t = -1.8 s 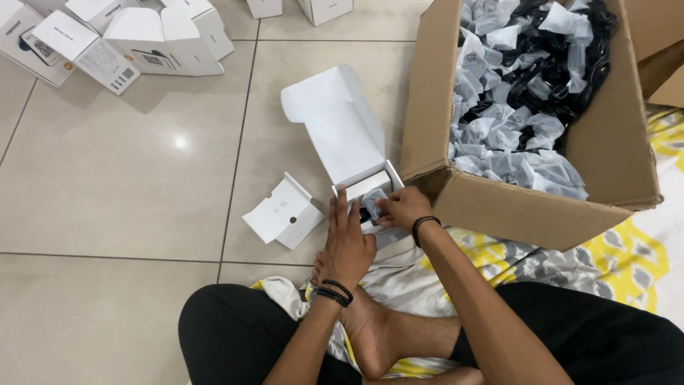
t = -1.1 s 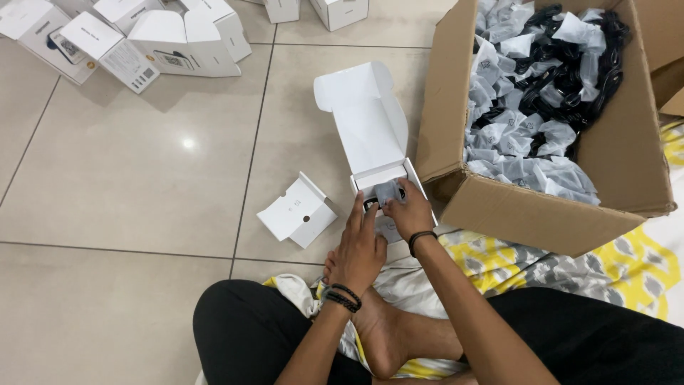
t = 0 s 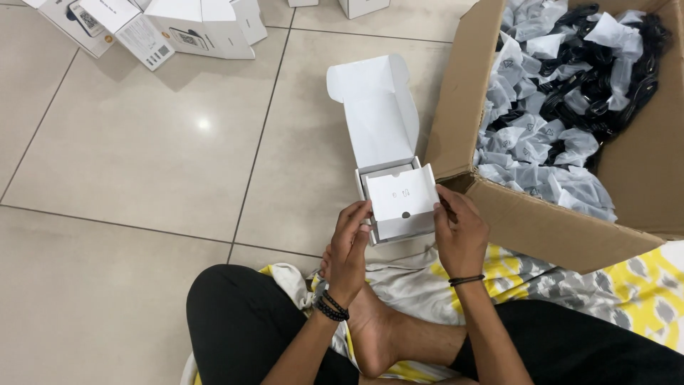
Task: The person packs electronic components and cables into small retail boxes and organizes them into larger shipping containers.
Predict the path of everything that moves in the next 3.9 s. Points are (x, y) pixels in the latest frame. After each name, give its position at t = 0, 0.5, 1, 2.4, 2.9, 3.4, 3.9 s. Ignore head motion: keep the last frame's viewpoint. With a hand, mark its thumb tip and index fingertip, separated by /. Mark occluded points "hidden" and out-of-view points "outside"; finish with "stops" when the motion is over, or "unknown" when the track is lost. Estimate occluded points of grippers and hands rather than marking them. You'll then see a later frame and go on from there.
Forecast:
white retail box: (392, 187) (393, 197) (385, 196) (401, 201) (401, 211) (418, 229) (414, 229)
white cardboard insert: (402, 201) (393, 203) (386, 199) hidden hidden hidden hidden
left hand: (367, 226)/(372, 203) (378, 226)/(366, 200) (408, 220)/(411, 191) (357, 183)/(365, 167) (370, 210)/(355, 193) (364, 228)/(370, 191) (363, 230)/(370, 191)
right hand: (439, 205)/(440, 189) (423, 207)/(424, 189) (409, 231)/(428, 200) (441, 166)/(417, 166) (426, 207)/(425, 191) (488, 232)/(463, 198) (469, 225)/(448, 201)

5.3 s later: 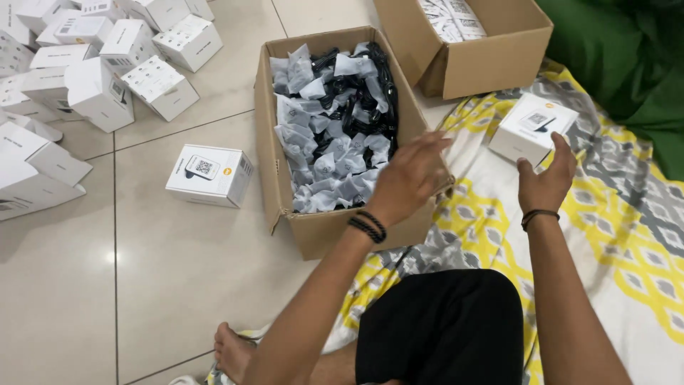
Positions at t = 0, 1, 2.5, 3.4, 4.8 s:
white retail box: (210, 175) (210, 175) (244, 241) (234, 250) (259, 262)
left hand: (439, 173)/(447, 142) (184, 277)/(164, 264) (221, 284)/(216, 278) (218, 287)/(229, 283) (247, 276)/(236, 253)
right hand: (523, 160)/(558, 135) (275, 296)/(267, 271) (265, 313)/(258, 275) (278, 311)/(279, 302) (274, 314)/(270, 305)

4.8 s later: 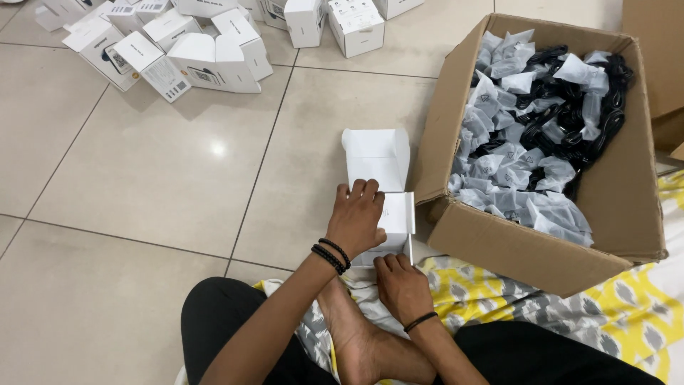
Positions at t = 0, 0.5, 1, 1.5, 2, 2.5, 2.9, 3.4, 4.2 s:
white retail box: (385, 225) (376, 224) (374, 211) stops
white cardboard insert: (387, 217) (294, 215) stops
coiled black cable: hidden hidden hidden hidden hidden (555, 163) (585, 137) (419, 235) (356, 217)
plastic-wrapped power adapter: hidden hidden hidden hidden hidden hidden (540, 162) (413, 236) (353, 263)
left hand: (374, 232)/(372, 208) (295, 226)/(276, 207) (466, 200)/(462, 176) (501, 123)/(531, 74) (495, 129)/(511, 100) (531, 189)/(539, 170) (557, 141)/(567, 137) (407, 241)/(412, 231) (348, 257)/(341, 233)
right hand: (380, 277)/(381, 268) (378, 279)/(378, 267) (554, 208)/(561, 199) (541, 199)/(549, 189) (546, 193)/(555, 185) (560, 197)/(567, 186) (569, 190)/(612, 161) (427, 265)/(429, 241) (373, 276)/(367, 257)

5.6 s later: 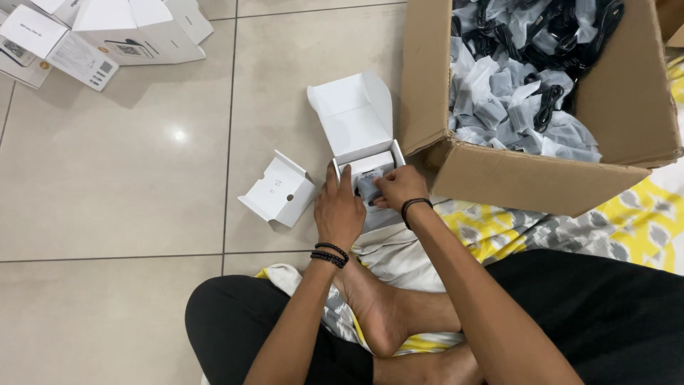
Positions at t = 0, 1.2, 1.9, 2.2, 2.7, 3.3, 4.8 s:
white cardboard insert: (279, 190) (279, 190) (366, 191) (377, 189) (380, 192) (364, 185) hidden
left hand: (354, 198)/(346, 167) (314, 200)/(275, 177) (328, 217)/(329, 189) (339, 215)/(344, 191) (360, 214)/(351, 197) (350, 176)/(306, 146) (316, 205)/(331, 173)
right hand: (374, 178)/(377, 188) (361, 174)/(360, 161) (401, 196)/(406, 175) (414, 194)/(416, 177) (415, 195)/(416, 183) (386, 202)/(398, 160) (441, 189)/(416, 165)

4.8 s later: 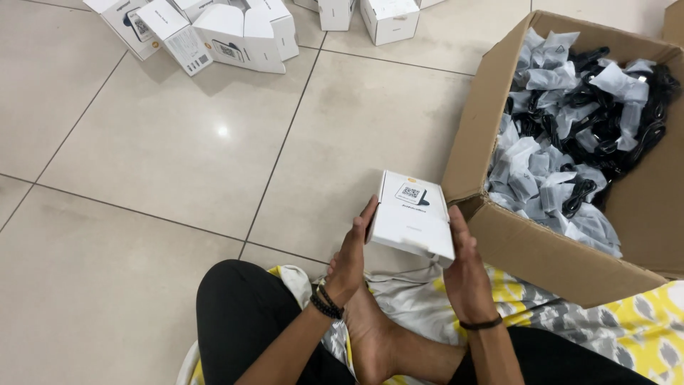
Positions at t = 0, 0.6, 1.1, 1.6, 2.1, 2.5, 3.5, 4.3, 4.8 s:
white retail box: (411, 216) (422, 229) (600, 244) outside outside outside hidden hidden hidden
left hand: (356, 219)/(373, 196) (387, 231)/(379, 207) (486, 291)/(462, 233) outside (583, 294)/(609, 262) (519, 243)/(525, 215) (547, 225)/(512, 223) (544, 231)/(508, 228) (530, 177)/(529, 157)
right hand: (473, 238)/(452, 211) (453, 248)/(459, 220) (534, 301)/(636, 250) outside (666, 232)/outside (525, 190)/(535, 165) (611, 73)/(631, 56) (525, 122)/(545, 116) (519, 193)/(516, 178)

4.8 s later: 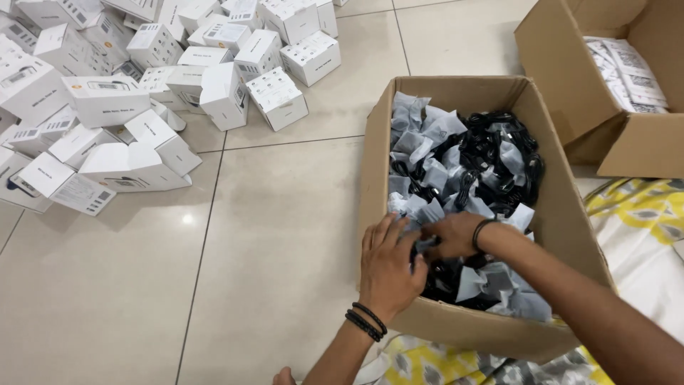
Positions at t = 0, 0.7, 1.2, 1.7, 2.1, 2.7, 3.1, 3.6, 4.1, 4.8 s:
white retail box: hidden hidden hidden hidden outside (164, 350) outside (300, 346) (314, 332) (293, 347)
left hand: (418, 255)/(414, 233) (406, 255)/(408, 246) (348, 277)/(354, 267) outside outside (136, 357)/(130, 337) (251, 355)/(261, 321) (314, 367)/(306, 336) outside/(317, 329) outside/(296, 376)
right hand: (431, 252)/(428, 234) (414, 185)/(404, 170) (407, 248)/(402, 220) outside outside (176, 336)/(202, 294) (309, 347)/(310, 316) (350, 353)/(346, 347) (351, 357)/(353, 359) outside/(328, 370)

